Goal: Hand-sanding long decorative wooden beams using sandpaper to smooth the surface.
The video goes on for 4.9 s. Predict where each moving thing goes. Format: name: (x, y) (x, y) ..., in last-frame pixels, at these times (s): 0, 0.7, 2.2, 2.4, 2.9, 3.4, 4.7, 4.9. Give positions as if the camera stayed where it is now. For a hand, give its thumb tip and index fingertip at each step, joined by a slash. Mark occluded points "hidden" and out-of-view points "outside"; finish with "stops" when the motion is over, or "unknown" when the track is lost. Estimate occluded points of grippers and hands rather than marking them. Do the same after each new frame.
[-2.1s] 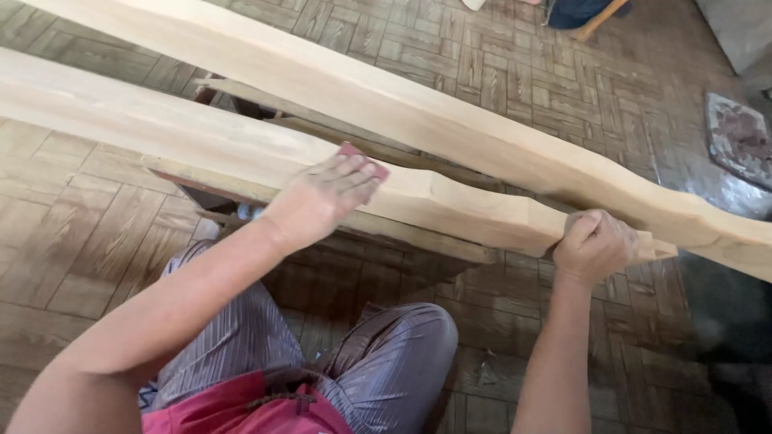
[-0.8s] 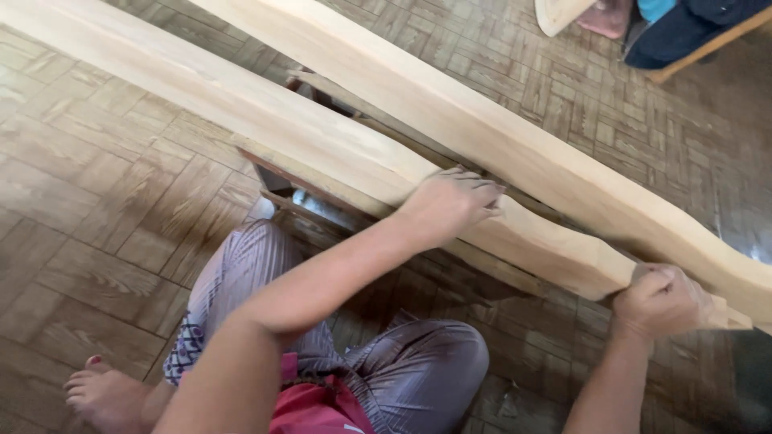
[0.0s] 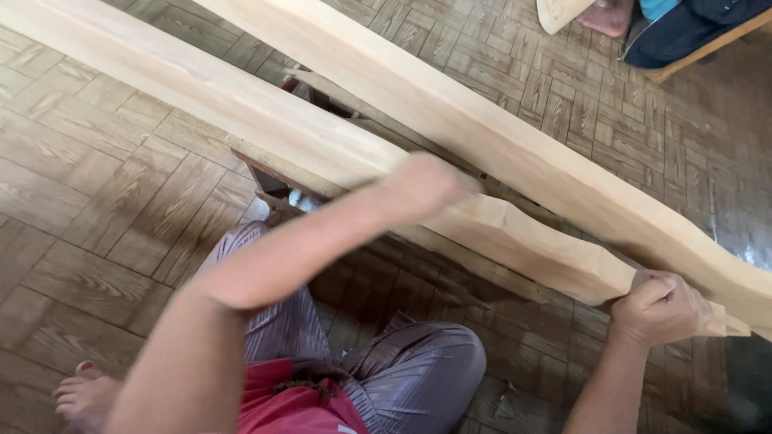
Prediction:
folded reddish sandpaper: (464, 187) (305, 120) (210, 80) (186, 65) (432, 180) (328, 110) (426, 158) (480, 189)
left hand: (472, 194)/(465, 199) (307, 135)/(331, 119) (234, 101)/(245, 85) (201, 87)/(219, 56) (415, 201)/(451, 195) (339, 102)/(349, 120) (433, 185)/(458, 177) (479, 203)/(494, 200)

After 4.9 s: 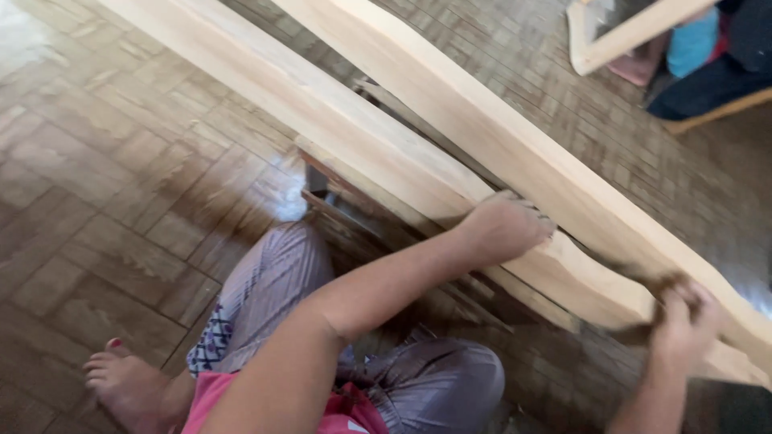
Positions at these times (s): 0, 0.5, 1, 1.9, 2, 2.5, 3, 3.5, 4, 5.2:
folded reddish sandpaper: (537, 219) (552, 240) (542, 217) (575, 217) (575, 217) (728, 319) (573, 258) (698, 289) (699, 296) (738, 322)
left hand: (536, 234)/(548, 232) (535, 237)/(549, 227) (525, 247)/(531, 200) (300, 65)/(308, 63) (382, 127)/(375, 97) (530, 223)/(518, 228) (532, 219)/(509, 224) (525, 246)/(525, 229) (576, 272)/(573, 243) (494, 252)/(513, 213)
right hand: (671, 293)/(685, 283) (539, 238)/(556, 212) (553, 224)/(545, 225) (592, 234)/(586, 250) (592, 234)/(586, 252) (711, 335)/(733, 342) (559, 265)/(568, 260) (709, 298)/(698, 305) (703, 308)/(687, 313) (737, 330)/(713, 352)

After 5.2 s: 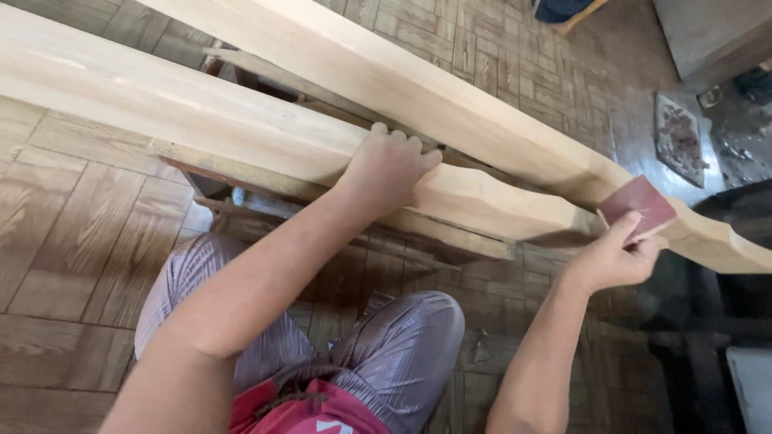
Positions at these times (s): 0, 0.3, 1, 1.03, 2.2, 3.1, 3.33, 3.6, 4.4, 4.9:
folded reddish sandpaper: (637, 210) (570, 226) (555, 216) (557, 214) (563, 207) (521, 198) (485, 190) (536, 203) (519, 192) (556, 193)
left hand: (417, 206)/(426, 161) (406, 202)/(428, 160) (403, 192)/(423, 162) (404, 191)/(422, 162) (405, 178)/(418, 168) (403, 181)/(419, 169) (406, 185)/(420, 168) (412, 175)/(421, 170) (398, 180)/(420, 165) (400, 197)/(422, 163)
right hand: (637, 217)/(622, 242) (551, 222)/(587, 210) (548, 215)/(559, 203) (542, 211)/(551, 198) (557, 205)/(565, 194) (517, 197)/(522, 180) (483, 187)/(488, 168) (533, 196)/(534, 190) (515, 183)/(517, 174) (552, 193)/(557, 186)

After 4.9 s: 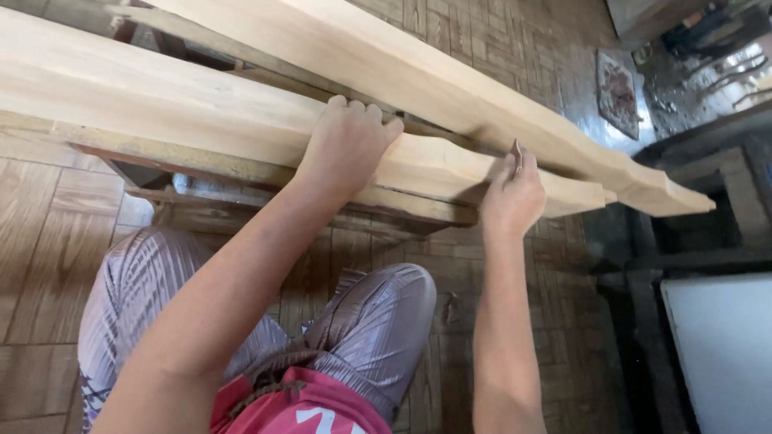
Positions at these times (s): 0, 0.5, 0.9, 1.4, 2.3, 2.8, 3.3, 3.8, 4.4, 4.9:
folded reddish sandpaper: (516, 159) (491, 167) (560, 185) (588, 194) (612, 200) (429, 185) (418, 143) (403, 108) (372, 120) (443, 150)
left hand: (361, 173)/(382, 135) (362, 178)/(382, 132) (368, 175)/(382, 134) (367, 176)/(393, 128) (368, 182)/(391, 132) (372, 179)/(390, 131) (418, 161)/(414, 129) (403, 101)/(392, 96) (367, 144)/(386, 130) (440, 185)/(458, 164)
right hand: (512, 159)/(517, 152) (483, 161)/(487, 151) (553, 183)/(558, 173) (590, 188)/(593, 185) (607, 197)/(616, 189) (423, 183)/(425, 163) (420, 135)/(424, 142) (520, 132)/(516, 140) (508, 155)/(503, 167) (519, 162)/(505, 159)

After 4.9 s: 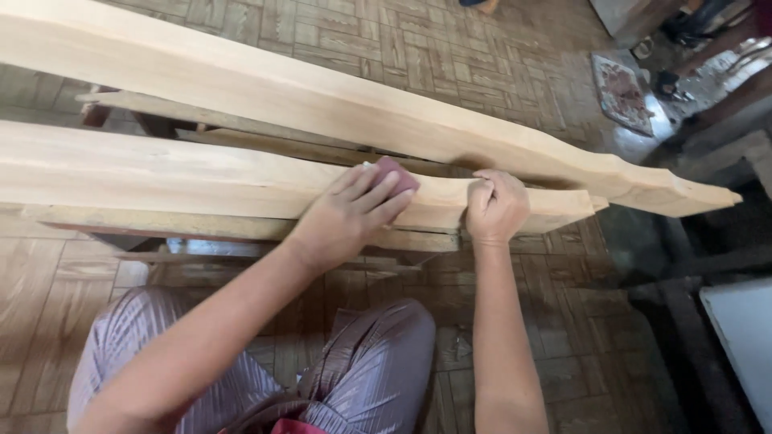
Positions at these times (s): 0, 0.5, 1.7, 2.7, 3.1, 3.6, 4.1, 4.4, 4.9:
folded reddish sandpaper: (393, 183) (331, 196) (317, 187) (328, 205) outside (248, 172) (404, 187) (315, 194) (425, 180)
left hand: (397, 219)/(411, 195) (347, 206)/(353, 190) (342, 212)/(353, 195) (325, 220)/(347, 205) outside (265, 194)/(273, 173) (407, 214)/(425, 194) (339, 214)/(344, 200) (449, 213)/(448, 199)

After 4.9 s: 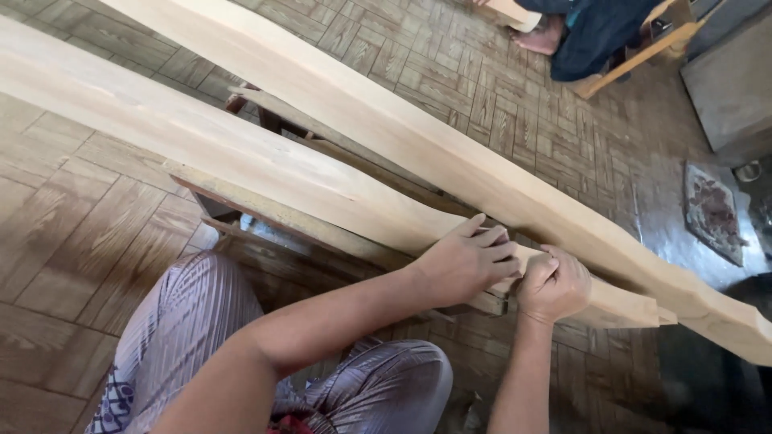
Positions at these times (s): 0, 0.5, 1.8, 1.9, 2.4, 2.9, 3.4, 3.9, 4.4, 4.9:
folded reddish sandpaper: (495, 237) (502, 243) (496, 248) (491, 244) (520, 256) (500, 246) (455, 232) (512, 242) (452, 241) (460, 245)
left hand: (510, 274)/(512, 261) (486, 274)/(507, 252) (424, 232)/(423, 202) (425, 232)/(423, 202) (426, 233)/(420, 201) (425, 236)/(417, 205) (428, 242)/(401, 213) (424, 241)/(407, 212) (404, 247)/(413, 207) (411, 243)/(411, 213)
right hand: (555, 258)/(541, 249) (506, 257)/(524, 225) (489, 252)/(493, 231) (483, 248)/(486, 229) (501, 263)/(513, 245) (482, 262)/(489, 244) (452, 245)/(456, 227) (502, 234)/(502, 222) (455, 244)/(458, 222) (455, 243)/(463, 226)

